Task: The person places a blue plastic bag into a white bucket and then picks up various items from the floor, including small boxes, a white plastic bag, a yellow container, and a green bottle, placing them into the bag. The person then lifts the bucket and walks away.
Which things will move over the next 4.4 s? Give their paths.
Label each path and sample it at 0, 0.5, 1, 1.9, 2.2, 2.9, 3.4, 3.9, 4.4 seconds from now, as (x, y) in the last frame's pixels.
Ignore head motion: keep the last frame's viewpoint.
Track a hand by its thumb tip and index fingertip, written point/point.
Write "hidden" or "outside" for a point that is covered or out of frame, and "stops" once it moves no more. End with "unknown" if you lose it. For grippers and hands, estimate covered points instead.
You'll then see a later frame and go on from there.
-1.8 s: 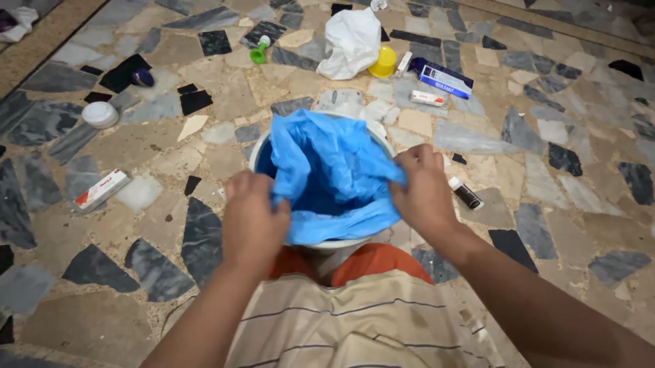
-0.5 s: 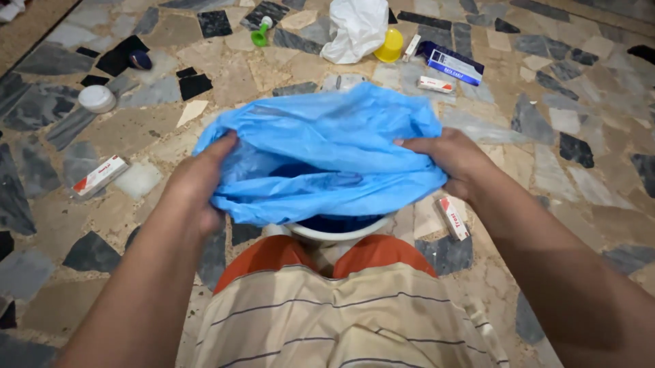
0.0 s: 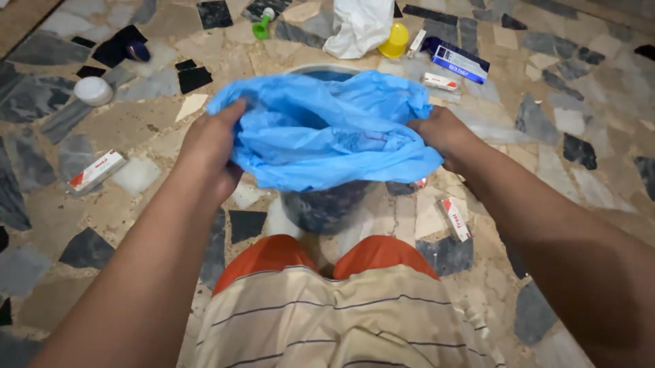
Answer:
blue plastic bag: (327, 131) (332, 144) (330, 170) (342, 164) (316, 142) (322, 160) (319, 158) (322, 169) (325, 173)
white-rimmed bucket: (325, 184) (332, 141) (330, 166) (332, 174) (334, 191) (337, 192) (328, 178) stops
left hand: (241, 100)/(251, 102) (264, 118)/(270, 115) (246, 148)/(219, 146) (285, 152)/(262, 106) (313, 182)/(307, 102) (279, 130)/(274, 140) (322, 216)/(290, 164) (281, 243)/(286, 218) (271, 252)/(276, 238)
right hand: (406, 127)/(404, 126) (400, 134)/(400, 136) (398, 153)/(409, 160) (385, 113)/(377, 94) (343, 122)/(350, 65) (393, 106)/(382, 141) (367, 168)/(372, 146) (392, 223)/(388, 203) (386, 241)/(386, 237)

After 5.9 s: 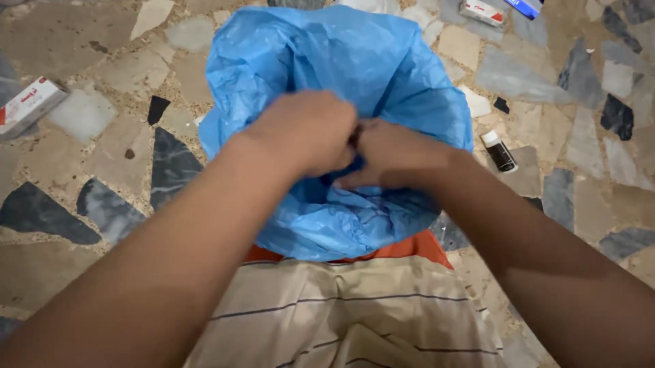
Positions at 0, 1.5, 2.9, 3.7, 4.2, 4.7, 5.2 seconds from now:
blue plastic bag: (338, 128) (344, 146) (350, 94) (345, 104) (343, 71) (375, 64) (378, 72)
white-rimmed bucket: (338, 143) (344, 152) (349, 112) (334, 155) (341, 95) (373, 80) (376, 85)
small white and red box: (476, 199) (476, 199) hidden hidden hidden (466, 181) (458, 199)
left hand: (339, 154)/(334, 139) (351, 159)/(347, 126) (320, 212)/(335, 187) (288, 112)/(243, 102) (286, 110)/(246, 98) (357, 109)/(293, 43) (453, 178)/(495, 129)
right hand: (340, 192)/(338, 154) (419, 113)/(406, 103) (386, 213)/(378, 193) (378, 192)/(398, 118) (439, 150)/(447, 128) (462, 190)/(472, 166) (463, 204)/(473, 186)

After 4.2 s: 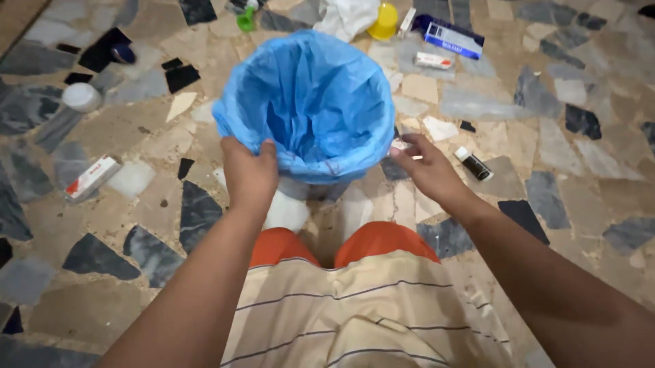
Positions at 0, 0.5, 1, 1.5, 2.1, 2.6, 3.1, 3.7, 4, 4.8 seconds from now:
blue plastic bag: (307, 105) (325, 95) (326, 99) (329, 93) (335, 96) (319, 89) (316, 92) (315, 83) (314, 82) (318, 88)
white-rimmed bucket: (309, 123) (327, 107) (327, 108) (330, 103) (334, 105) (320, 97) (317, 98) (315, 89) (315, 88) (319, 94)
small white and red box: hidden (445, 186) (448, 207) (440, 170) (310, 131) stops
small white and red box: (401, 146) (401, 146) (401, 146) (401, 146) (401, 146) (401, 146) (419, 145) (435, 48) (329, 140) (329, 140)
left hand: (270, 137)/(242, 135) (319, 128)/(267, 91) (399, 165)/(417, 122) (382, 159)/(399, 115) (350, 169)/(370, 138) (341, 157)/(358, 128) (339, 149)/(352, 122) (337, 152)/(350, 131) (337, 153)/(349, 135) (346, 148)/(351, 128)
right hand: (391, 150)/(400, 137) (438, 191)/(442, 170) (448, 207)/(454, 192) (435, 183)/(450, 162) (397, 97)/(401, 68) (428, 177)/(430, 157) (406, 182)/(404, 154) (417, 69)/(413, 57) (406, 85)/(398, 64) (382, 164)/(372, 149)

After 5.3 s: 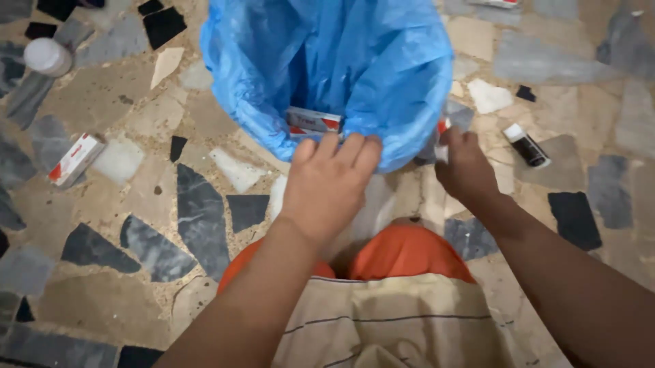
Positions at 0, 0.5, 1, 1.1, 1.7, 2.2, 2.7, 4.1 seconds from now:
blue plastic bag: (330, 72) (329, 76) (376, 82) (376, 84) (381, 79) (360, 79) (300, 101) outside
white-rimmed bucket: (330, 82) (330, 84) (371, 92) (372, 93) (376, 89) (359, 87) (304, 109) outside
small white and red box: (442, 139) (321, 70) (307, 114) stops
small black bottle with white cap: (526, 146) (523, 145) (521, 144) (518, 141) (497, 160) (429, 34) hidden (248, 24)
left hand: (355, 170)/(373, 144) (361, 187)/(374, 156) (384, 171)/(401, 156) (387, 171)/(404, 156) (386, 171)/(405, 157) (379, 175)/(398, 162) (324, 195)/(341, 178) (303, 75)/(310, 50)
right hand: (440, 160)/(444, 136) (436, 56)/(474, 11) (514, 169)/(527, 144) (511, 173)/(520, 147) (486, 178)/(483, 168) (422, 90)/(458, 31) (391, 124)/(427, 43) (405, 41)/(417, 45)

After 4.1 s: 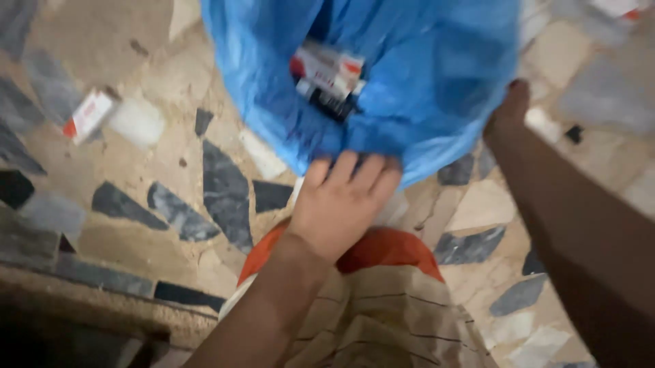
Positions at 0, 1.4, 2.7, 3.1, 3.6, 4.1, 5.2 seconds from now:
blue plastic bag: (358, 77) outside outside outside stops
white-rimmed bucket: (358, 84) outside outside outside stops
left hand: (375, 186)/(389, 162) (282, 88)/(302, 68) (287, 89)/(294, 71) (338, 41)/outside (240, 29)/outside outside outside
right hand: (480, 69)/(490, 72) (472, 2)/outside outside outside outside outside outside

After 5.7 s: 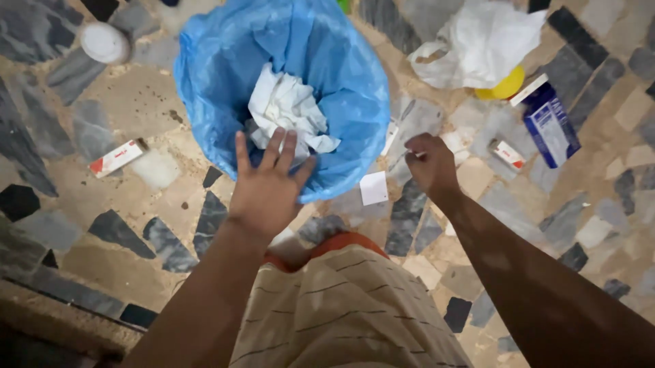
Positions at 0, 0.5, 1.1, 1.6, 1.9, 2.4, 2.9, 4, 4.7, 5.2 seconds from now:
blue plastic bag: (281, 94) (289, 111) (291, 137) (236, 118) (215, 117) (211, 108) (199, 91) (194, 58) (176, 22) (216, 43)
white-rimmed bucket: (283, 100) (289, 117) (294, 141) (236, 122) (215, 122) (213, 115) (200, 97) (202, 72) (191, 39) (225, 52)
square white paper card: (374, 188) (375, 187) (370, 209) (364, 152) (368, 142) (365, 150) (351, 58) (259, 73) stops
white packaging piece with hang tab: (390, 137) (390, 137) (390, 137) (390, 137) (390, 137) (373, 125) (396, 37) (253, 49) stops
left hand: (305, 203)/(314, 157) (295, 182)/(292, 179) (296, 190)/(298, 182) (280, 179)/(282, 169) (266, 177)/(268, 169) (267, 177)/(268, 164) (263, 171)/(265, 167) (263, 186)/(255, 184) (264, 181)/(260, 174) (282, 147)/(280, 146)
right hand: (410, 155)/(410, 145) (375, 190)/(393, 173) (380, 184)/(387, 182) (363, 152)/(379, 139) (369, 144)/(379, 132) (366, 147)/(392, 116) (371, 52)/(406, 23) (327, 98)/(330, 28) (317, 78)/(329, 5) (336, 59)/outside

